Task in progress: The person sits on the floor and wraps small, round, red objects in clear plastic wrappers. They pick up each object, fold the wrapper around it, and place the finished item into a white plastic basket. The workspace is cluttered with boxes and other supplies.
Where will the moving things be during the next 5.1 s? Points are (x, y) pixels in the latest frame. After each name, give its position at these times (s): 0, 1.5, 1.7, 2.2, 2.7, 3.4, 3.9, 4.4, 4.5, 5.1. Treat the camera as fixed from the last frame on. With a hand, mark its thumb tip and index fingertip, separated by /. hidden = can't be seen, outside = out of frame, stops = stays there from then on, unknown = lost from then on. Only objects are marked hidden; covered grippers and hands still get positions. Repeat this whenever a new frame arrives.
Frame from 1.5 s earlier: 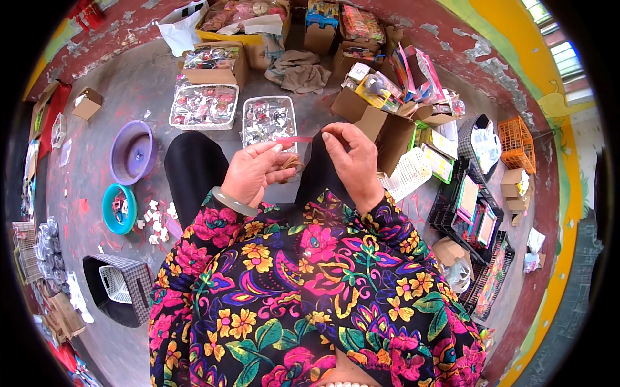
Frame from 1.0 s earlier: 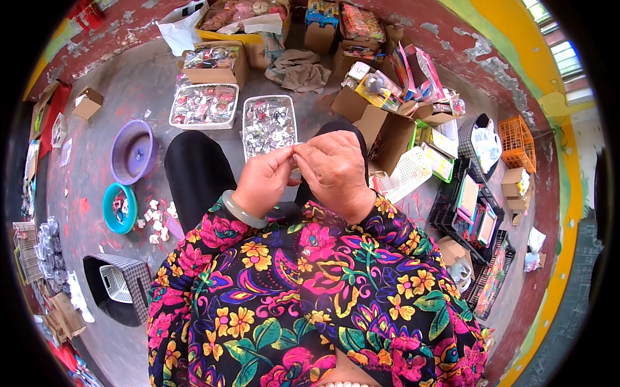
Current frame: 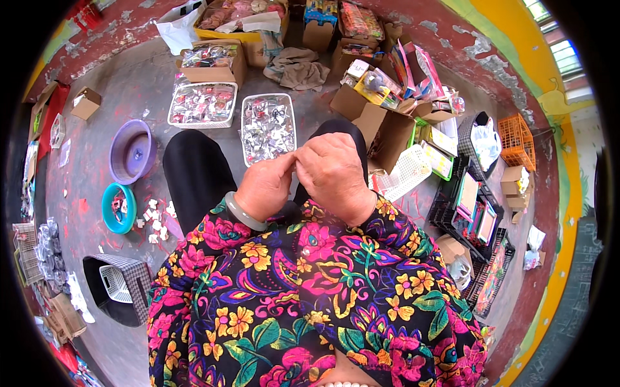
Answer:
clear plastic bag with tan bracelet: hidden (291, 177) (292, 177) (293, 176) (295, 172) (306, 172) (307, 177) (313, 176) (311, 176) (306, 169)
red adhesive backing strip: hidden (413, 188) (411, 207) hidden hidden hidden hidden hidden hidden hidden
left hand: (290, 170)/(301, 158) (279, 161)/(290, 157) (280, 162)/(290, 159) (278, 160)/(288, 156) (280, 148)/(292, 142) (292, 152)/(298, 141) (292, 158)/(299, 156) (283, 152)/(300, 152) (286, 153)/(300, 152) (295, 158)/(302, 156)
right hand: (304, 162)/(304, 158) (420, 190)/(417, 188) (416, 210)/(414, 207) (399, 250)/(403, 252) (406, 192)/(407, 192) (321, 159)/(316, 156) (322, 162)/(314, 154) (327, 166)/(318, 161) (327, 166)/(318, 162) (318, 160)/(312, 152)

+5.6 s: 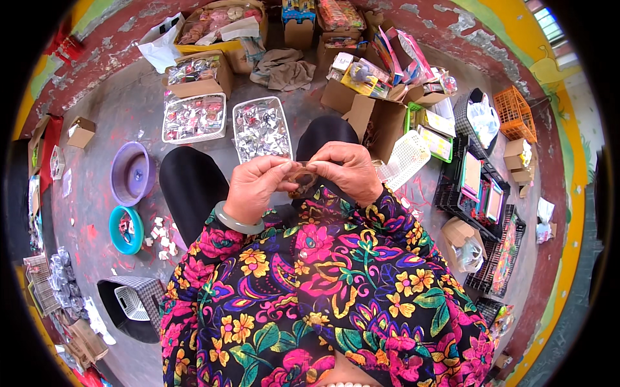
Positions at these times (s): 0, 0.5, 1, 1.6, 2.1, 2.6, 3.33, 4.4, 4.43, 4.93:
clear plastic bag with tan bracelet: (302, 179) (301, 175) (299, 186) (270, 156) hidden hidden hidden hidden hidden hidden
left hand: (284, 164)/(294, 163) (274, 160)/(284, 146) (284, 182)/(292, 176) (264, 152)/(268, 149) (255, 151)/(249, 148) (243, 150)/(242, 151) (252, 170)/(253, 181) stops
right hand: (312, 167)/(309, 164) (315, 158)/(310, 162) (312, 170)/(308, 172) (327, 149)/(330, 136) (326, 161)/(323, 153) (325, 166)/(323, 158) (396, 177)/(400, 167) (402, 165)/(402, 166) (403, 166)/(403, 166) (410, 161)/(407, 162)

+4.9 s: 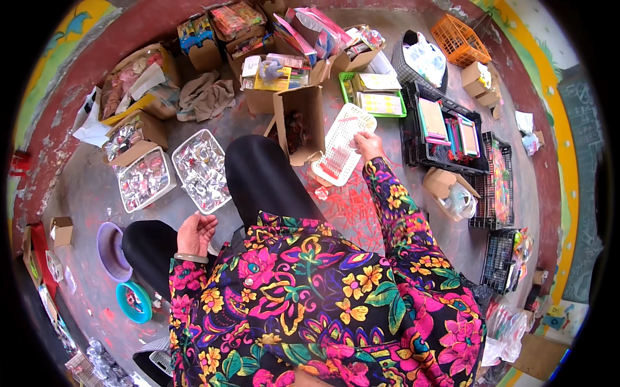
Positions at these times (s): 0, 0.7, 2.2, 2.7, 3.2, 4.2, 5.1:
clear plastic bag with red strip: (353, 146) (219, 188) (223, 195) (226, 201) (217, 204) (230, 200) (208, 212)
left hand: (195, 212)/(202, 220) (205, 191)/(214, 184) (217, 203)/(209, 189) (232, 211)/(227, 198) (217, 212)/(223, 207) (222, 212)/(226, 207) (200, 213)/(202, 205)
right hand: (353, 134)/(351, 136) (235, 195)/(236, 192) (226, 181)/(229, 188) (236, 203)/(240, 198) (231, 217)/(226, 209) (241, 212)/(247, 207) (285, 145)/(286, 143)

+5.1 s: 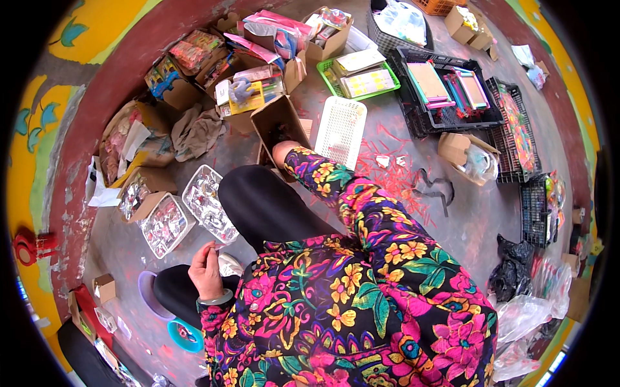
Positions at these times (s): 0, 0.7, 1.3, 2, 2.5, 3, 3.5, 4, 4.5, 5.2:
reddish-brown bracelet with red bead: hidden hidden (282, 132) (284, 135) (269, 144) (221, 211) (205, 251) (217, 246) stops
left hand: (211, 251)/(211, 243) (216, 250)/(216, 243) (217, 250)/(219, 244) (218, 251)/(220, 246) (216, 252)/(219, 246) (217, 249)/(222, 243) (220, 244)/(227, 240) (219, 247)/(226, 239) (226, 256)/(227, 241) (224, 252)/(226, 240)
right hand: (281, 159)/(281, 156) (284, 145)/(285, 143) (287, 124)/(284, 124) (287, 122)/(282, 123) (271, 130)/(265, 132) (226, 219)/(219, 209) (215, 246)/(197, 242) (224, 241)/(202, 238) (225, 240)/(208, 230) (218, 243)/(204, 239)

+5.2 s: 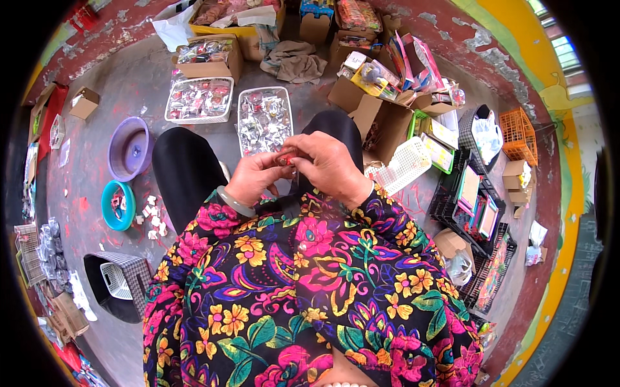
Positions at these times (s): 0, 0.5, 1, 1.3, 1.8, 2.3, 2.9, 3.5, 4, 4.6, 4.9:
reddish-brown bracelet with red bead: (288, 157) (287, 156) (287, 153) (285, 159) (273, 145) (281, 152) (285, 155) stops
left hand: (287, 168)/(293, 160) (287, 167)/(293, 159) (287, 167)/(293, 156) (286, 166)/(292, 155) (273, 154)/(278, 146) (279, 160)/(285, 148) (285, 166)/(289, 152) stops
right hand: (297, 156)/(292, 141) (299, 158)/(293, 152) (299, 159)/(295, 148) (299, 164)/(294, 151) (295, 151)/(295, 154) (302, 149)/(301, 148) (298, 151)/(290, 142) (301, 158)/(294, 152) (303, 152)/(300, 145) (304, 161)/(300, 156) (297, 165)/(287, 160)

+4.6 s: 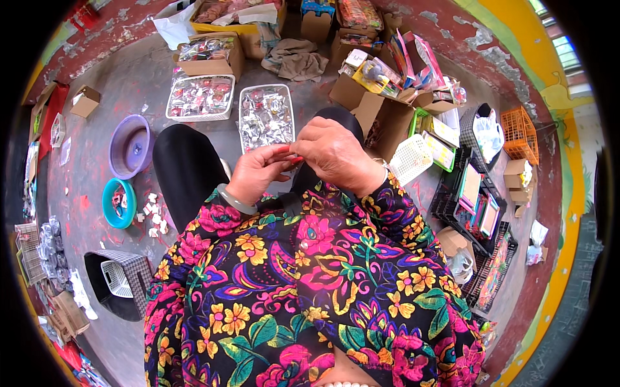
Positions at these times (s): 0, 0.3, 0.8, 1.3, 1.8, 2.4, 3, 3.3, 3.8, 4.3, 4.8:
clear plastic bag with red strip: (289, 164) (287, 168) (285, 158) (287, 161) (282, 151) (283, 145) stops
left hand: (288, 162)/(293, 148) (287, 162)/(293, 149) (278, 151)/(288, 143) (279, 150)/(291, 146) (264, 136)/(279, 134) (274, 145)/(280, 141) (268, 138)/(278, 135) (268, 136)/(278, 134) (274, 139)/(280, 132) (272, 139)/(280, 136) (266, 135)/(277, 134)
right hand: (306, 158)/(303, 153) (299, 162)/(289, 157) (309, 153)/(296, 144) (299, 162)/(292, 149) (296, 138)/(294, 138) (299, 128)/(295, 132) (298, 136)/(295, 138) stops

